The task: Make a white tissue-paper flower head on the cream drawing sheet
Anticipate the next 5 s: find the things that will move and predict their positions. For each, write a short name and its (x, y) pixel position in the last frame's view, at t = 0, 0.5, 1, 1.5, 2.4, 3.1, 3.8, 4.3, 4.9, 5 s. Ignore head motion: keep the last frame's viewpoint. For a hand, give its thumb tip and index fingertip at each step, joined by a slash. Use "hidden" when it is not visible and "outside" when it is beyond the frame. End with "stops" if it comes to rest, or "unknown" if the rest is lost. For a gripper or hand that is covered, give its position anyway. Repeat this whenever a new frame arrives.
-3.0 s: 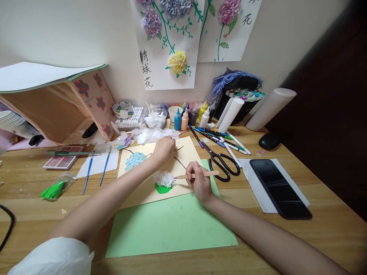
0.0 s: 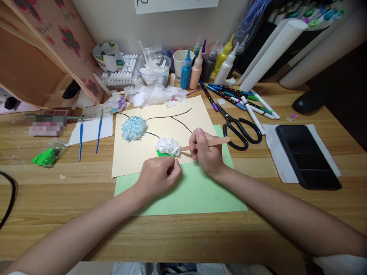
flat wooden craft stick: (205, 144) (202, 137) (209, 136) (208, 134) (207, 135) (208, 134) (204, 135) (206, 134) (190, 163) (184, 165)
small white tissue piece: hidden hidden hidden hidden hidden hidden hidden (149, 94) (156, 171) (158, 171)
left hand: (176, 162)/(168, 174) (176, 163)/(167, 174) (163, 137)/(156, 148) (164, 104)/(162, 106) (167, 105)/(167, 101) (160, 100)/(158, 102) (140, 79)/(140, 81) (149, 89)/(148, 92) (151, 163)/(157, 166) (153, 166)/(159, 168)
right hand: (198, 129)/(193, 151) (197, 122)/(192, 144) (209, 118)/(201, 140) (208, 117)/(200, 139) (208, 117)/(199, 135) (208, 118)/(199, 136) (205, 117)/(197, 136) (206, 117)/(197, 137) (176, 157)/(177, 170) (169, 161)/(171, 170)

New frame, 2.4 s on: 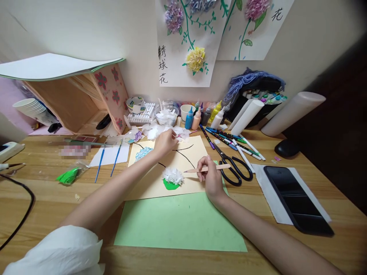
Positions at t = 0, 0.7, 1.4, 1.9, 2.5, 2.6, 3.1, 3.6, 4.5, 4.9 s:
flat wooden craft stick: (207, 169) (208, 168) (205, 168) (206, 168) (193, 192) (188, 193) (185, 192) (183, 198) (183, 171) (184, 181)
small white tissue piece: hidden hidden hidden (163, 132) (164, 196) (165, 197) (168, 184) (168, 181) (165, 176) hidden
left hand: (175, 141)/(176, 137) (172, 139)/(171, 140) (158, 121)/(158, 123) (164, 128)/(162, 130) (161, 189)/(165, 192) (162, 192)/(167, 195) (163, 181)/(163, 184) (162, 179)/(163, 180) (159, 176)/(161, 176) (159, 175)/(161, 175)
right hand: (207, 155)/(201, 168) (207, 156)/(200, 169) (205, 154)/(199, 169) (206, 155)/(199, 169) (182, 185)/(182, 197) (177, 188)/(177, 197) (174, 187)/(173, 192) (174, 192)/(171, 198) (172, 165)/(174, 178) (173, 172)/(175, 185)

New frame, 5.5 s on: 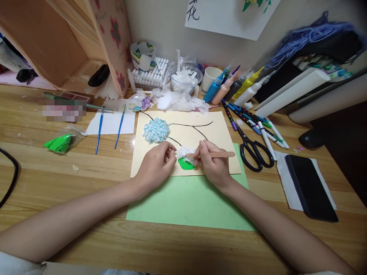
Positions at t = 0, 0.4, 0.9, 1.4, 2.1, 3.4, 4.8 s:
flat wooden craft stick: (210, 154) (222, 143) (222, 144) (225, 145) (209, 167) (208, 170) (223, 160)
small white tissue piece: hidden hidden hidden (192, 99) (184, 168) (185, 157) hidden
left hand: (173, 153)/(175, 153) (172, 133)/(173, 135) (187, 105)/(185, 103) (191, 93)/(188, 99) (179, 164)/(177, 168) (179, 153)/(176, 156) (185, 121)/(183, 120)
right hand: (201, 143)/(196, 158) (222, 131)/(213, 145) (221, 130)/(213, 145) (224, 133)/(214, 148) (198, 159)/(195, 171) (196, 160)/(193, 170) (218, 146)/(207, 161)

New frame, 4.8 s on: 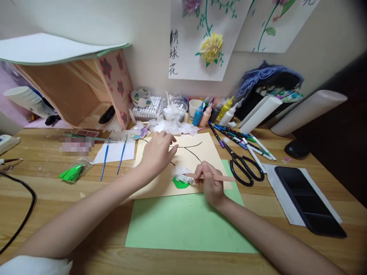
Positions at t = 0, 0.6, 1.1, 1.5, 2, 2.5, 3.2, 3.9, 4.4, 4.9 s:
flat wooden craft stick: (209, 177) (208, 177) (207, 187) (196, 184) (200, 183) (199, 184) (197, 183) (208, 179) (208, 173) (209, 174)
small white tissue piece: hidden hidden (179, 167) (179, 192) (178, 178) (177, 176) (177, 176) hidden hidden hidden
left hand: (175, 145)/(174, 144) (182, 135)/(182, 136) (174, 161)/(171, 164) (175, 190)/(174, 190) (171, 176)/(171, 175) (172, 175)/(171, 174) (172, 175)/(171, 174) (169, 159)/(169, 161) (187, 134)/(188, 131) (196, 127)/(195, 129)
right hand: (203, 165)/(197, 180) (201, 165)/(197, 180) (197, 175)/(193, 191) (185, 176)/(186, 187) (191, 174)/(188, 186) (187, 174)/(186, 186) (187, 173)/(186, 185) (203, 165)/(197, 180) (204, 161)/(197, 175) (206, 161)/(199, 176)

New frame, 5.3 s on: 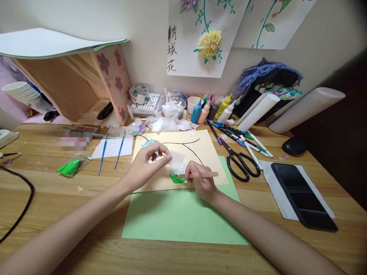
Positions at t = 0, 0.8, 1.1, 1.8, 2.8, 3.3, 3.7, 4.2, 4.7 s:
flat wooden craft stick: (198, 175) (203, 184) (195, 181) (194, 180) (206, 169) (205, 168) (199, 181) (192, 186) (193, 182)
small white tissue piece: (177, 160) (175, 179) (175, 177) (174, 176) hidden hidden hidden hidden hidden
small white tissue piece: hidden hidden hidden hidden hidden (194, 130) (178, 136) (161, 177) (163, 178)
left hand: (171, 155)/(170, 158) (168, 174)/(168, 175) (169, 172)/(167, 175) (169, 172)/(167, 176) (178, 144)/(179, 140) (191, 132)/(191, 135) (178, 137)/(177, 140) (158, 173)/(158, 173) (160, 178)/(160, 176)
right hand: (191, 164)/(187, 180) (190, 172)/(187, 186) (184, 171)/(184, 183) (184, 170)/(184, 183) (200, 157)/(195, 172) (198, 157)/(194, 172) (190, 171)/(189, 186) (180, 177)/(181, 188) (182, 174)/(183, 186)

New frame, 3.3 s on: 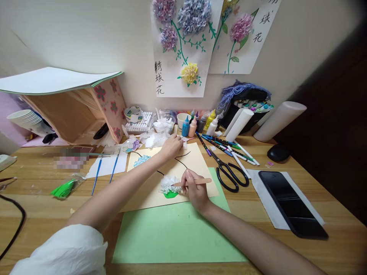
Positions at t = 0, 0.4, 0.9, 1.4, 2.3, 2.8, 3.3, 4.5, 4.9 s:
flat wooden craft stick: (193, 182) (188, 195) (182, 200) (183, 197) (182, 205) (181, 199) (182, 197) (187, 193) (196, 179)
small white tissue piece: (185, 144) (167, 153) (153, 194) (155, 194) (167, 194) (165, 193) (165, 193) hidden hidden
left hand: (181, 146)/(182, 149) (167, 153)/(167, 156) (149, 190)/(150, 190) (152, 195)/(153, 192) (162, 191)/(162, 191) (161, 187)/(162, 188) (161, 187)/(162, 188) (158, 185)/(159, 189) (168, 148)/(168, 145)
right hand: (186, 171)/(183, 186) (178, 186)/(179, 201) (169, 192)/(172, 204) (172, 190)/(173, 201) (171, 198)/(171, 207) (170, 191)/(172, 202) (171, 189)/(172, 201) (177, 183)/(177, 197) (192, 168)/(187, 182)

